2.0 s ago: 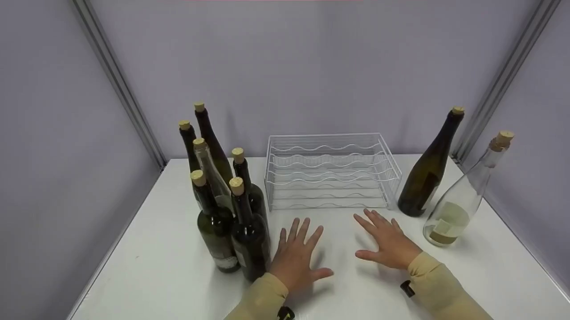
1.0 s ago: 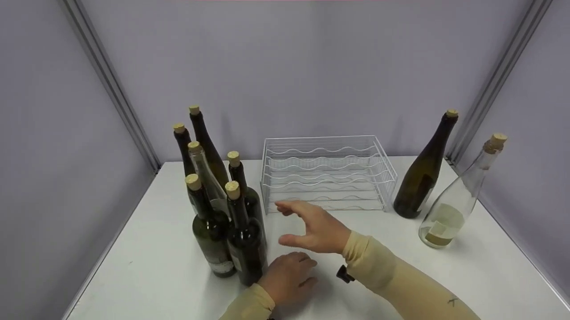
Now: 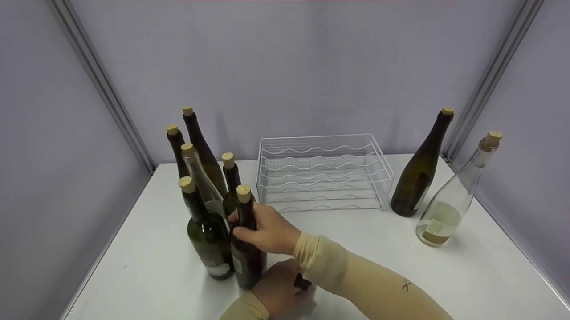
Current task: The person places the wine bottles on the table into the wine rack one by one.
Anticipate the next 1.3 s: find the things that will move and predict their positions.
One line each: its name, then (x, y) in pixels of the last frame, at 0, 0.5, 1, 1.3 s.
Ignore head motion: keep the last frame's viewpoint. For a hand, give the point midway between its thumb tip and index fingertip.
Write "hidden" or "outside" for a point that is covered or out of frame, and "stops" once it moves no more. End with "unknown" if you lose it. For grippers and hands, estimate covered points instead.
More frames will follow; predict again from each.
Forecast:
dark green wine bottle with cork: (248, 244) (266, 247) (312, 230) (325, 226)
left hand: (310, 280) (326, 293) (317, 292) (307, 274)
right hand: (231, 227) (252, 227) (297, 211) (311, 203)

